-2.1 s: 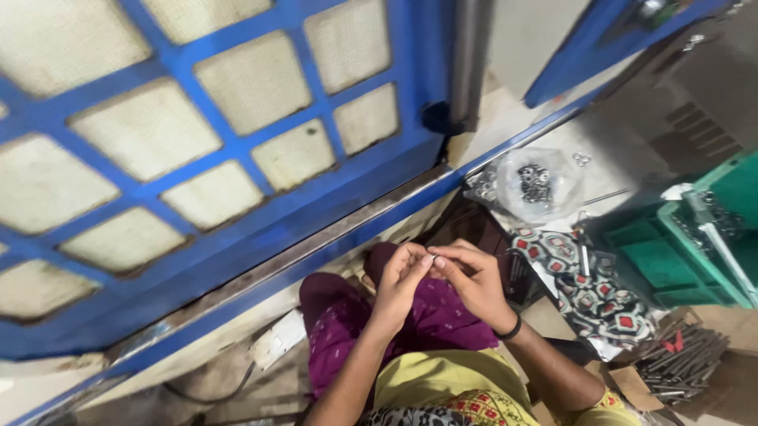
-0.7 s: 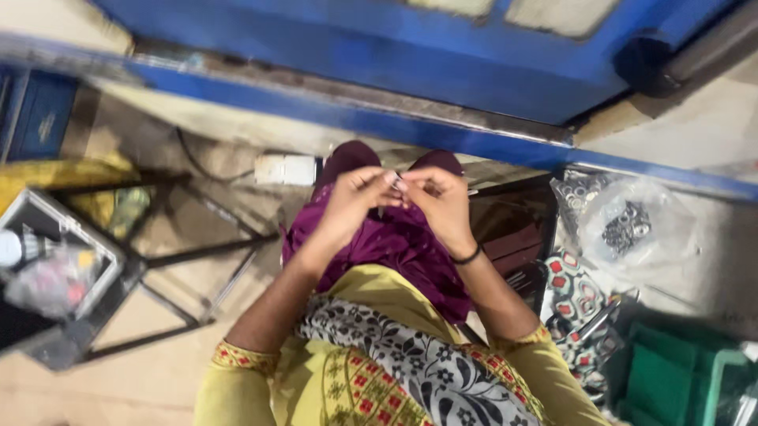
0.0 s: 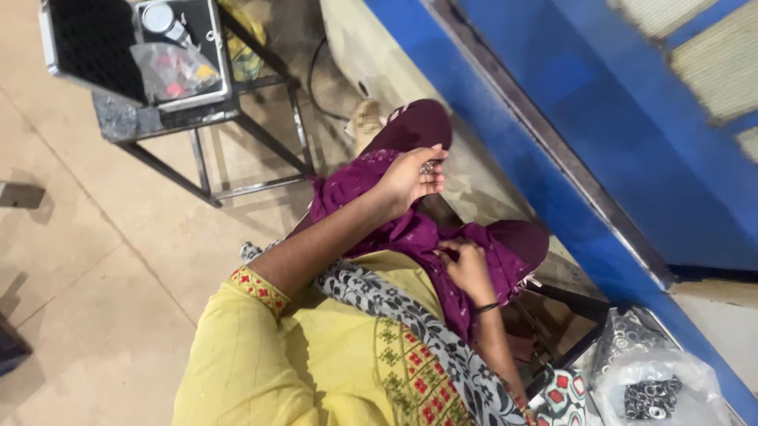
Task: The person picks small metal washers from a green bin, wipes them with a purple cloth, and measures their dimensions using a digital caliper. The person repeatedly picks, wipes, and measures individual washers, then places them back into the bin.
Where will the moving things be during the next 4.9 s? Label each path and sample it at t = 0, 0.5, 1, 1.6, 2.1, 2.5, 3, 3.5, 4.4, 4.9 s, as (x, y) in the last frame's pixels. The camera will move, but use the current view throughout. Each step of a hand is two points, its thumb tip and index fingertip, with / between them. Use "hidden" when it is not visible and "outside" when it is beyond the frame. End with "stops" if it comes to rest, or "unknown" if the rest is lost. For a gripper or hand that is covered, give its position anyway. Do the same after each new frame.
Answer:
purple cloth: (415, 234) (394, 247) (311, 232) (249, 302) (127, 365) outside outside (256, 414) outside outside
small metal washers: (428, 169) (353, 165) (273, 145) (209, 223) (147, 291) (172, 379) (215, 409) (221, 410) outside outside
left hand: (437, 146)/(445, 157) (355, 147)/(370, 150) (263, 144)/(279, 121) (145, 233)/(211, 192) (85, 340)/(114, 275) (176, 395)/(150, 384) outside/(192, 422) (224, 420)/(201, 418) outside outside
right hand: (437, 251)/(444, 238) (464, 225)/(461, 239) (390, 175)/(398, 162) (230, 245)/(198, 218) (159, 295)/(146, 291) (182, 362)/(186, 361) (229, 385)/(233, 385) (219, 398)/(223, 398) outside outside

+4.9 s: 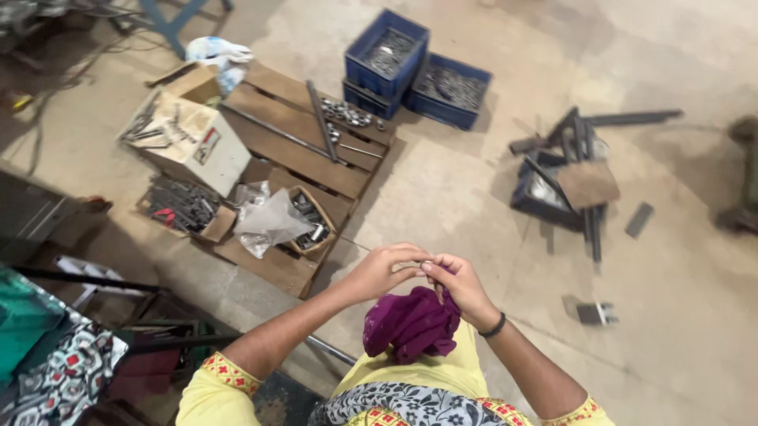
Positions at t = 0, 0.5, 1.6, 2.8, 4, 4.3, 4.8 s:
purple cloth: (411, 323) (417, 296) outside outside outside outside outside
small metal washers: (424, 266) (401, 258) (184, 418) outside outside outside outside
left hand: (421, 274)/(431, 258) (397, 272)/(399, 257) (178, 419)/(179, 411) outside outside outside outside
right hand: (428, 268)/(425, 275) (403, 259)/(405, 265) (111, 425)/outside outside outside outside outside

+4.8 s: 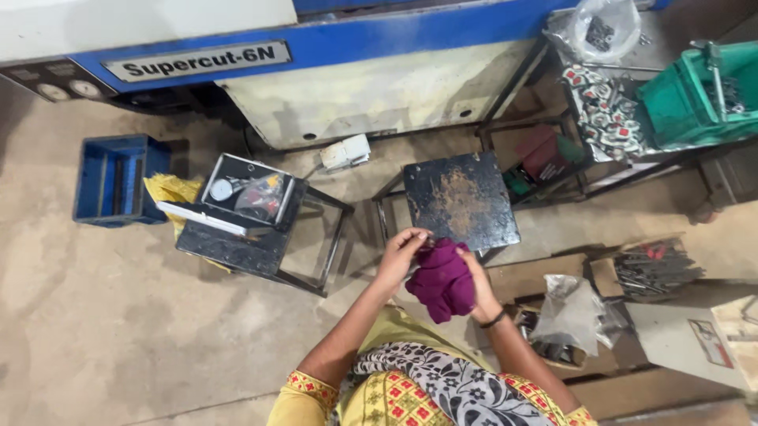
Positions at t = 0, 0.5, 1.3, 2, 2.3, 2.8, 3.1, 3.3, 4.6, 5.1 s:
purple cloth: (442, 280) (414, 286) (299, 281) (294, 308) (291, 312) (285, 318) (260, 315) (262, 323) (312, 353) (313, 350)
small metal washers: (428, 238) (404, 240) (302, 231) (308, 260) (306, 265) (298, 273) (278, 276) (294, 284) (349, 325) (350, 322)
left hand: (422, 237)/(429, 237) (408, 239)/(414, 241) (294, 228)/(305, 230) (304, 254)/(314, 256) (299, 261)/(309, 263) (293, 268)/(302, 268) (277, 270)/(286, 273) (290, 280)/(297, 284) (350, 321)/(355, 327) (347, 318)/(352, 324)
right hand: (460, 251)/(443, 251) (432, 255)/(419, 249) (319, 264)/(307, 255) (319, 289)/(311, 279) (317, 295)/(308, 283) (312, 299)/(296, 295) (299, 337)/(298, 317) (367, 358)/(360, 341) (381, 353)/(372, 339) (375, 341)/(369, 329)

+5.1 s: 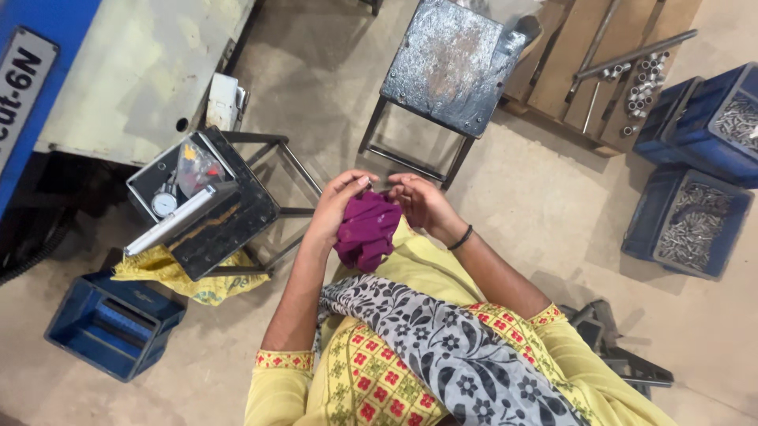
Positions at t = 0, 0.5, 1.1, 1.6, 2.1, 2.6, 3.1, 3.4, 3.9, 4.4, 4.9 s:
purple cloth: (367, 230) (394, 221) (325, 198) (336, 122) (396, 117) (453, 146) (535, 203) (590, 232) (660, 245) (648, 245) (593, 167)
small metal washers: (371, 182) (399, 171) (330, 154) (355, 88) (431, 101) (491, 147) (551, 185) (601, 213) (676, 238) (669, 236) (596, 169)
left hand: (365, 181)/(374, 183) (396, 171)/(405, 172) (320, 156)/(329, 151) (350, 84)/(360, 86) (425, 102)/(425, 102) (488, 144)/(487, 145) (550, 176)/(547, 181) (598, 207)/(594, 211) (680, 233)/(670, 236) (671, 231)/(664, 234) (594, 134)/(592, 130)
right hand: (407, 182)/(394, 181) (471, 191)/(454, 190) (342, 143)/(332, 140) (361, 93)/(361, 77) (428, 107)/(430, 97) (489, 152)/(493, 144) (557, 188)/(558, 183) (606, 218)/(605, 213) (674, 246)/(674, 240) (669, 244)/(669, 239) (598, 171)/(595, 169)

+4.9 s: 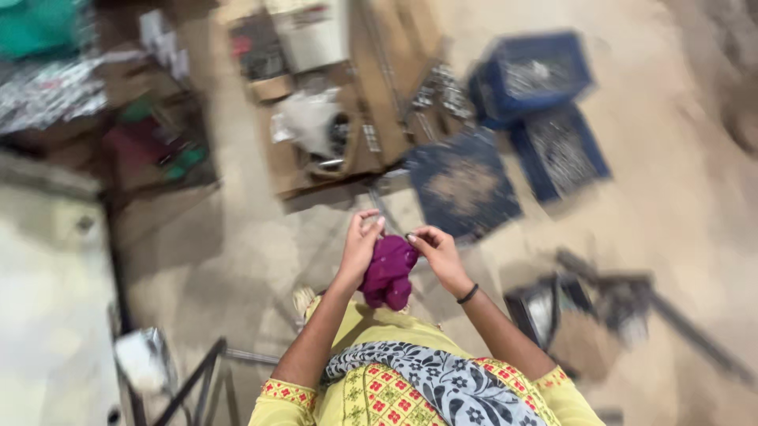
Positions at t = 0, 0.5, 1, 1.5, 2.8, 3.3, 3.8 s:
purple cloth: (387, 272) (160, 241) (53, 182) (4, 63) stops
small metal washers: (411, 238) (278, 200) (131, 158) (45, 57) outside outside outside
green digital caliper: (11, 8) (11, 8) (11, 8) (11, 8) outside outside outside
left hand: (379, 225)/(379, 217) (170, 242)/(150, 234) (36, 191)/(40, 178) outside outside outside outside
right hand: (413, 240)/(411, 238) (171, 218)/(158, 211) (136, 152)/(135, 153) (44, 46)/(47, 50) outside outside outside

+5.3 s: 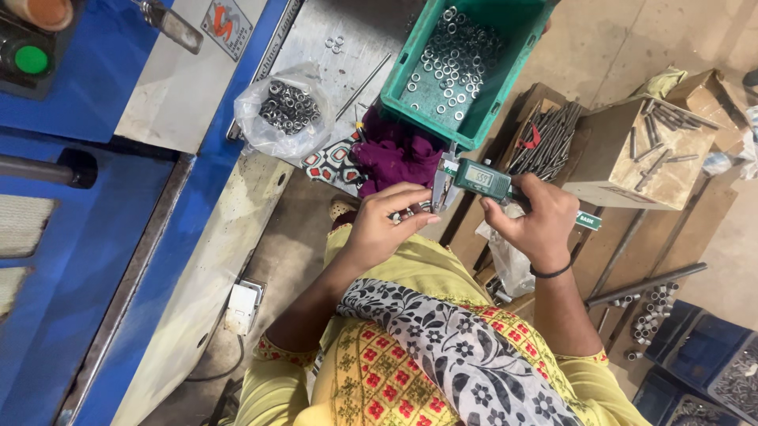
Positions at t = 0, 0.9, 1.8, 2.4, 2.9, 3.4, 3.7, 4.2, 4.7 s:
green digital caliper: (495, 186) (491, 189) (484, 200) (482, 199) (483, 198) (490, 197) (488, 194) stops
left hand: (433, 219)/(430, 193) (429, 222)/(427, 198) (421, 232)/(415, 210) (419, 234)/(418, 207) (419, 233)/(419, 206) (423, 232)/(422, 209) (423, 229)/(419, 205) stops
right hand: (484, 198)/(513, 186) (491, 209)/(501, 177) (482, 216)/(496, 186) (479, 217)/(494, 186) (480, 215)/(497, 186) (474, 207)/(508, 194) (481, 213)/(498, 183) (481, 213)/(495, 176) (479, 214)/(494, 182)

